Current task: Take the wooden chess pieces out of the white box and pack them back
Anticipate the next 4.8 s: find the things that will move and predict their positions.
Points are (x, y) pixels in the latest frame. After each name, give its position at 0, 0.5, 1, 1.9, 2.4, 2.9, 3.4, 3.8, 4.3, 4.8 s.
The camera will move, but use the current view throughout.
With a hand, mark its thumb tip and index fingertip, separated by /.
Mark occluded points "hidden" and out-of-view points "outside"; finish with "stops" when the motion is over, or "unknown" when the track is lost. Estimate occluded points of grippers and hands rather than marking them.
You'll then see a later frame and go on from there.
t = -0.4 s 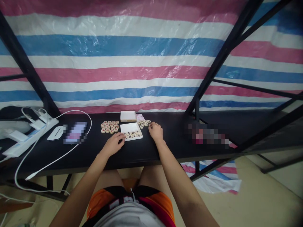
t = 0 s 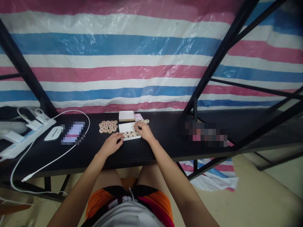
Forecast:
round wooden chess piece: (141, 126) (141, 126) (142, 127) (131, 131) (129, 131) (130, 130) (130, 130) (130, 130) hidden hidden
round wooden chess piece: hidden hidden hidden (143, 125) (143, 125) (142, 125) (141, 126) (141, 127) (124, 131) (126, 130)
right hand: (135, 128)/(133, 127) (140, 127)/(137, 127) (142, 128)/(141, 128) (131, 132)/(127, 131) (130, 131)/(128, 131) (142, 128)/(141, 126) (141, 127)/(140, 126) (141, 128)/(140, 128) (125, 130)/(124, 131) (131, 129)/(128, 130)

